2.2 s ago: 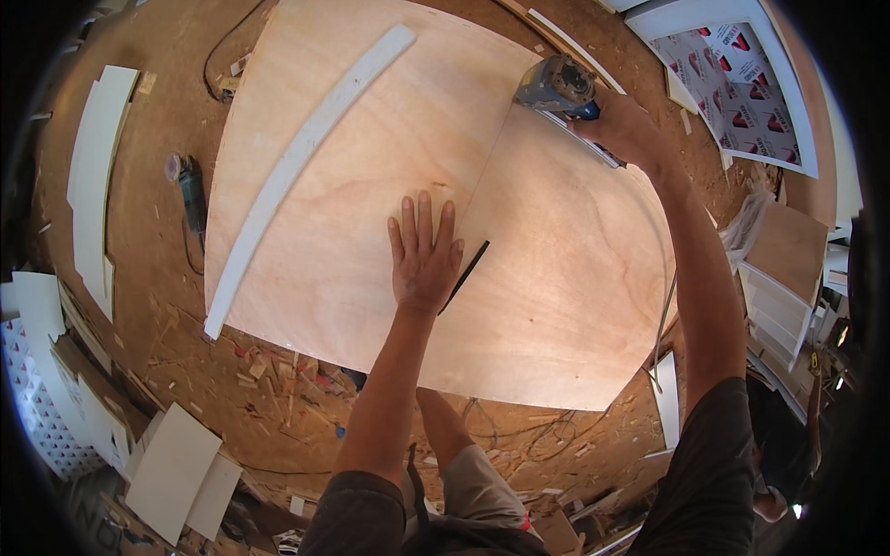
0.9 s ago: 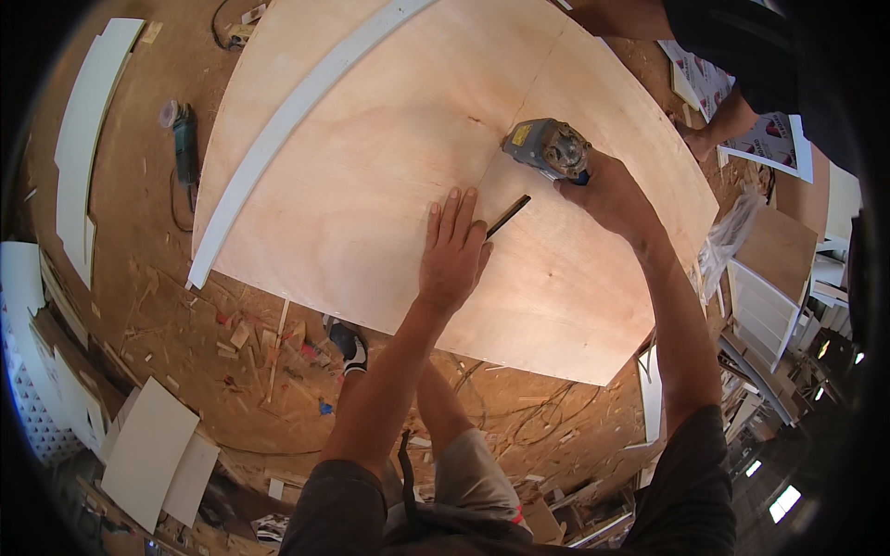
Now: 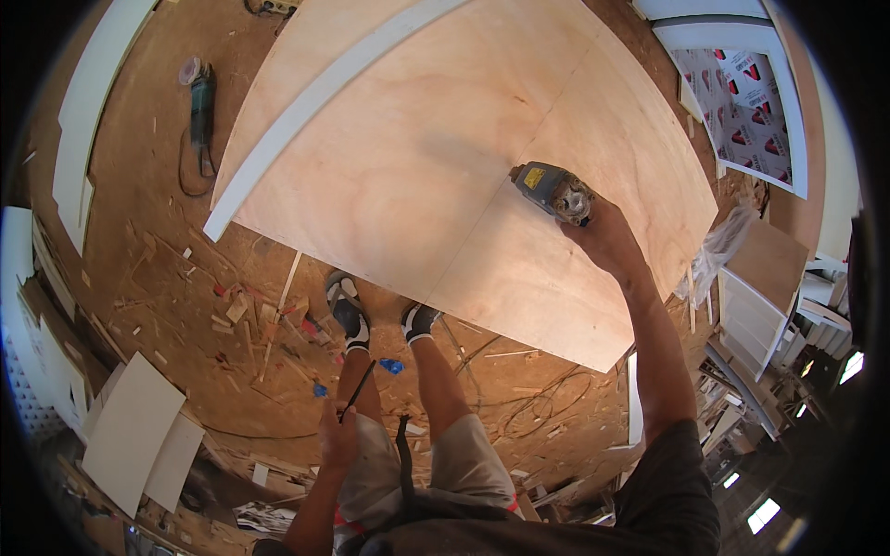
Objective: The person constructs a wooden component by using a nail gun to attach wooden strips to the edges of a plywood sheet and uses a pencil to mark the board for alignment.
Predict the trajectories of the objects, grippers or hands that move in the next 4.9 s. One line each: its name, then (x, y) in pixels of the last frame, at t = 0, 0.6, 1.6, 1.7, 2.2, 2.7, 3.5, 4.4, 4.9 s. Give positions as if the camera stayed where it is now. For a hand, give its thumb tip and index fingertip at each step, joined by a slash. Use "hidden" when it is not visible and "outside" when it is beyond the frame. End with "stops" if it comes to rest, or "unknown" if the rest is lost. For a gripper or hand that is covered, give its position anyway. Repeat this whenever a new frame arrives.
blue-grey pneumatic nail gun: (555, 193) (522, 244) (476, 311) (473, 315) (522, 311) (591, 282) (579, 287) (453, 442) (429, 443)
black pencil: (357, 389) (353, 383) (346, 383) (345, 384) (346, 381) (332, 347) (417, 187) (376, 139) (488, 215)
long narrow white wooden strip: (314, 95) (314, 95) (314, 95) (314, 95) (314, 95) (314, 95) (314, 95) (359, 86) (457, 145)
left hand: (353, 408)/(347, 406) (355, 409)/(359, 401) (352, 408)/(354, 397) (352, 408)/(353, 397) (351, 408)/(353, 397) (346, 387)/(342, 362) (423, 256)/(418, 207) (369, 184)/(370, 142) (448, 246)/(465, 212)
right hand: (563, 223)/(560, 195) (532, 272)/(530, 237) (488, 336)/(484, 297) (484, 341)/(480, 301) (521, 336)/(529, 308) (587, 307)/(612, 280) (571, 312)/(601, 280) (446, 461)/(471, 448) (426, 460)/(442, 449)

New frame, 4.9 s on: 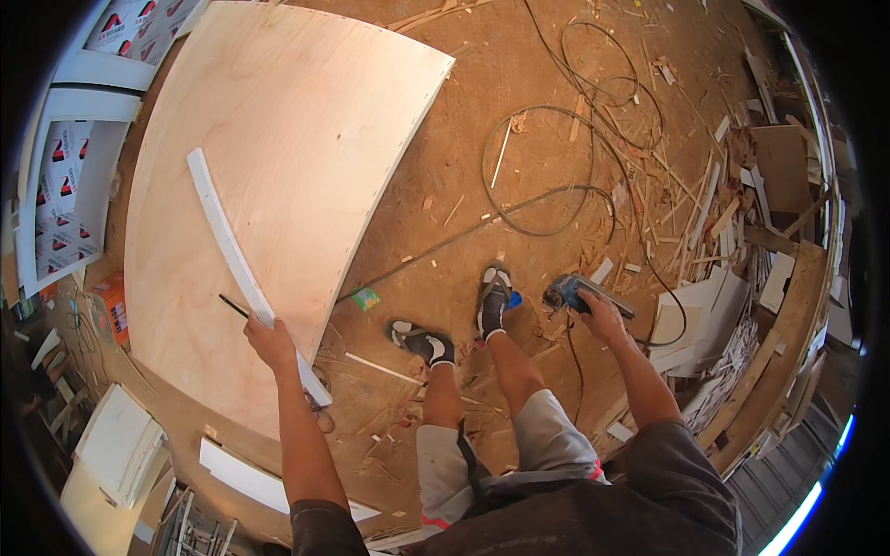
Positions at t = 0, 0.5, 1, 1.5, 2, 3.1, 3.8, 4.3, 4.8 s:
blue-grey pneumatic nail gun: (577, 296) (550, 228) (543, 244) stops
black pencil: (239, 310) (235, 318) (263, 331) hidden (823, 145) (795, 266) (618, 489) (720, 525) (720, 525)
long narrow white wooden strip: (246, 281) (217, 295) (222, 268) (252, 297) stops
left hand: (276, 321)/(252, 312) (265, 324)/(239, 319) (298, 355)/(281, 336) outside unknown
right hand: (583, 317)/(581, 289) (556, 242)/(557, 224) (564, 367)/(564, 354) (795, 458)/(739, 486) (806, 138)/(783, 140) (785, 271)/(772, 246) (607, 496)/(617, 483) (721, 521)/(715, 523) outside/(621, 546)

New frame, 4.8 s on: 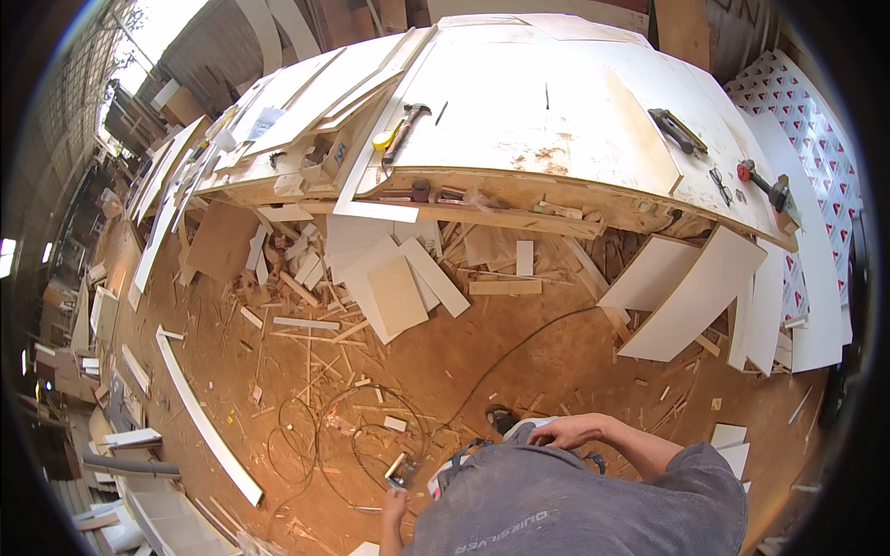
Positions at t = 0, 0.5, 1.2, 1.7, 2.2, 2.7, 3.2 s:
left hand: (405, 488)/(407, 489) (399, 491)/(401, 490) outside (496, 544)/(504, 538) outside/(505, 554) outside outside
right hand: (540, 455)/(527, 445) (482, 465)/(460, 452) (371, 456)/(365, 452) (396, 411)/(396, 410) (384, 449)/(384, 445) (393, 536)/(392, 532) (380, 550)/(381, 545)

